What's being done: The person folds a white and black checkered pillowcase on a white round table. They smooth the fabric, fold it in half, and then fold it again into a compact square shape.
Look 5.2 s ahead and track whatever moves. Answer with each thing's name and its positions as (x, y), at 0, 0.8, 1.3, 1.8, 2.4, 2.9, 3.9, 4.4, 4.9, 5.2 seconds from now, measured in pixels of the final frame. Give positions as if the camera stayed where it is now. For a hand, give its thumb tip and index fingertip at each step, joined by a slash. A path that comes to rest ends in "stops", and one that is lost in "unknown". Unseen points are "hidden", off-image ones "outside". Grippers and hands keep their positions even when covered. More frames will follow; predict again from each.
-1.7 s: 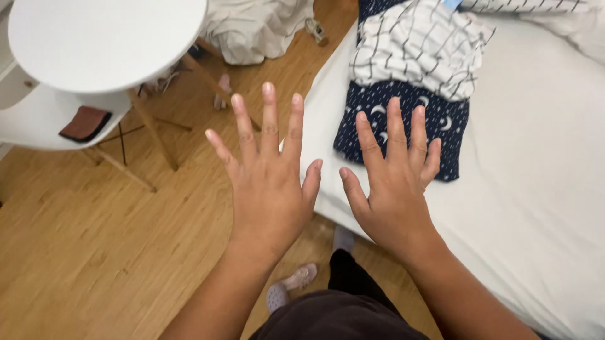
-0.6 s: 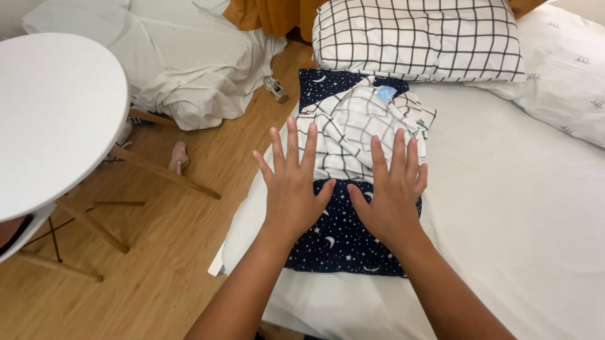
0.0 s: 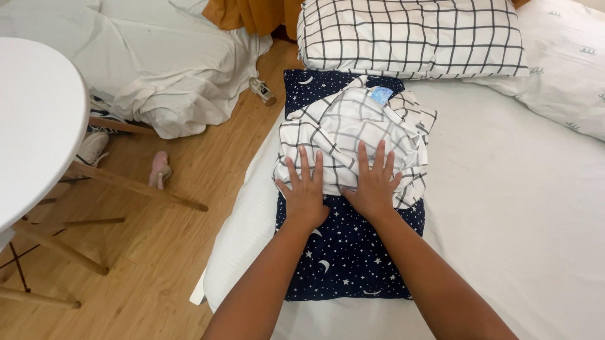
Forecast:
white and black checkered pillowcase: (354, 140) (359, 150) (340, 148) (295, 170) (163, 146) (22, 123) outside outside outside outside
navy pillow with moons and stars: (342, 208) (337, 210) (309, 213) (262, 228) (120, 232) outside outside outside outside outside
left hand: (326, 208)/(318, 152) (301, 200)/(294, 169) (285, 179)/(293, 154) (229, 215)/(236, 187) (58, 208)/(44, 181) outside outside (18, 150)/outside (27, 154)/(1, 136) (27, 153)/(4, 134)
right hand: (341, 192)/(362, 143) (338, 221)/(361, 174) (368, 197)/(392, 187) (332, 201)/(320, 204) (280, 171)/(265, 165) (184, 132)/(170, 129) (82, 82)/(97, 84) (46, 102)/(60, 70) (61, 143)/(27, 104) (56, 142)/(38, 106)

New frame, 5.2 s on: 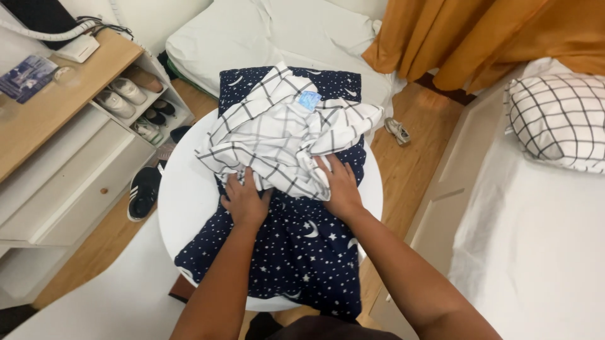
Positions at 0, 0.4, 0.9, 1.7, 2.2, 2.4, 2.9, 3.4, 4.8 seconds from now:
white and black checkered pillowcase: (284, 134) (297, 135) (299, 133) (321, 141) (314, 142) (314, 145) (303, 152) (300, 151) (306, 149)
navy pillow with moons and stars: (285, 203) (279, 209) (287, 208) (272, 247) stops
left hand: (271, 193)/(248, 169) (280, 198)/(261, 169) (290, 196)/(269, 168) (308, 197)/(307, 199) (276, 176)/(252, 156) (266, 167)/(233, 147) (265, 150)/(262, 141) (236, 147)/(226, 125) (303, 208)/(291, 150)
right hand: (320, 192)/(315, 156) (335, 202)/(334, 173) (316, 188)/(337, 164) (393, 123)/(369, 105) (388, 131)/(388, 121) (390, 133)/(388, 122) (326, 160)/(366, 127) (376, 133)/(386, 129) (321, 163)/(317, 159)

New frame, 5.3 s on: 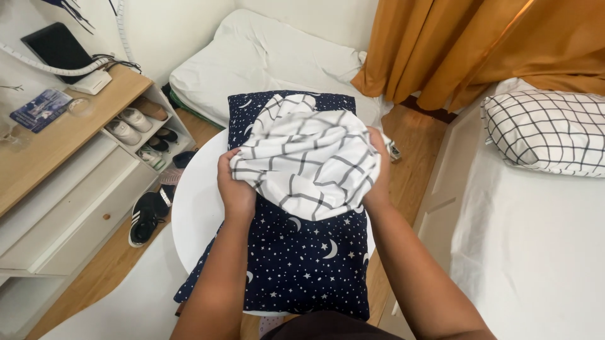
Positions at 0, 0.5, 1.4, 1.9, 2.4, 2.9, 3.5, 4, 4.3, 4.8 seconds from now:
white and black checkered pillowcase: (307, 159) (305, 164) (323, 160) (317, 168) (314, 172) (320, 166) (328, 132) (338, 131) (356, 119) (373, 144)
navy pillow with moons and stars: (293, 227) (293, 227) (293, 227) (293, 227) (293, 227) (293, 227) (291, 179) (301, 175) (293, 124) (291, 175)
left hand: (248, 168)/(243, 150) (264, 164)/(260, 164) (295, 171)/(296, 152) (293, 192)/(282, 178) (269, 145)/(277, 135) (288, 132)/(282, 121) (281, 165)/(231, 146) (270, 140)/(268, 131) (292, 117)/(286, 93) (272, 181)/(278, 166)
right hand: (352, 144)/(350, 135) (324, 159)/(337, 132) (301, 192)/(312, 137) (334, 151)/(337, 134) (304, 176)/(304, 164) (352, 126)/(342, 125) (349, 120)/(349, 108) (359, 122)/(361, 108) (373, 117)/(375, 99) (409, 114)/(412, 101)

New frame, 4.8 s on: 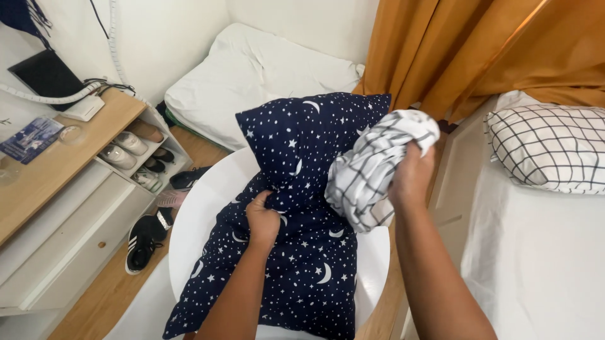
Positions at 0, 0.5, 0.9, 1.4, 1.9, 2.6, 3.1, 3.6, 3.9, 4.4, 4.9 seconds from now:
white and black checkered pillowcase: (376, 168) (430, 124) (388, 150) (382, 150) (373, 144) (338, 131) (334, 130) (323, 118) (312, 82) (295, 121) (276, 124)
navy pillow with moons and stars: (298, 212) (296, 229) (287, 240) (277, 260) (297, 247) (290, 247) (290, 244) (294, 240) (290, 227) (285, 229) (285, 230)
left hand: (274, 206)/(280, 191) (287, 223)/(292, 218) (278, 223)/(272, 214) (294, 183)/(290, 147) (301, 177)/(290, 138) (280, 171)/(272, 151) (275, 180)/(260, 154) (285, 181)/(258, 152) (282, 181)/(248, 155) (283, 183)/(249, 162) (283, 187)/(249, 168)
right hand: (412, 138)/(414, 125) (383, 88)/(443, 61) (298, 154)/(295, 144) (293, 158)/(292, 146) (297, 172)/(290, 143) (305, 187)/(303, 160) (337, 186)/(336, 182) (357, 101)/(347, 100) (349, 70)/(319, 55) (324, 95)/(315, 95) (318, 85)/(309, 90)

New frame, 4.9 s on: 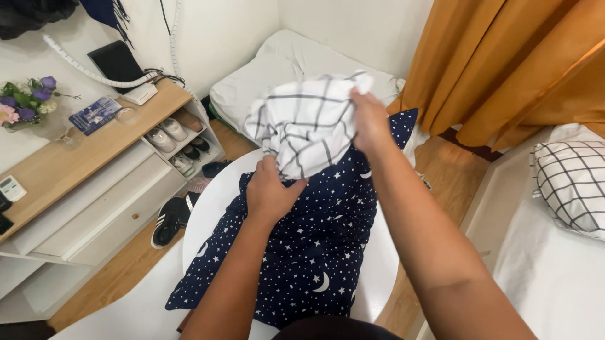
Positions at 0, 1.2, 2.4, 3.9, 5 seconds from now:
white and black checkered pillowcase: (307, 123) (342, 88) (331, 127) (331, 135) (325, 126)
left hand: (306, 184)/(276, 161) (262, 145)/(261, 153) (244, 163)/(229, 154) (240, 157)/(240, 146) (264, 156)/(258, 158)
right hand: (354, 89)/(345, 93) (421, 55)/(389, 40) (426, 95)/(416, 90) (440, 149)/(431, 136) (380, 124)/(376, 125)

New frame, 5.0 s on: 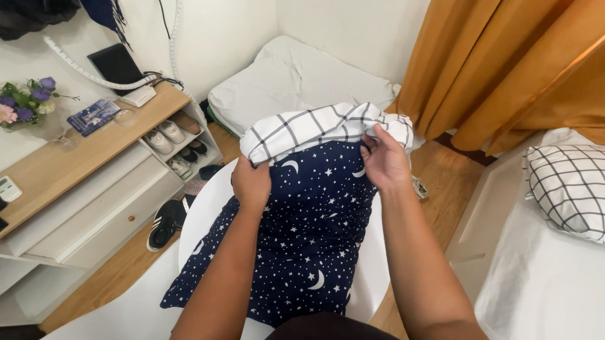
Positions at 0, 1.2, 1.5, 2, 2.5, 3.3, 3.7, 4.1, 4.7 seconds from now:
white and black checkered pillowcase: (324, 127) (330, 140) (331, 138) (322, 140) (330, 137) (331, 149) stops
left hand: (265, 156)/(258, 158) (267, 160)/(260, 155) (261, 158)/(256, 152) (240, 162)/(237, 157) (260, 172)/(262, 152) (276, 179)/(282, 169) (286, 178)/(277, 161) (283, 187)/(286, 175) (310, 208)/(296, 158)
right hand: (377, 125)/(373, 126) (296, 169)/(298, 161) (297, 165)/(303, 161) (311, 180)/(319, 172) (315, 174)/(329, 170) (315, 181)/(327, 161) (304, 203)/(312, 191) (302, 189)/(310, 184) (318, 185)/(320, 166)

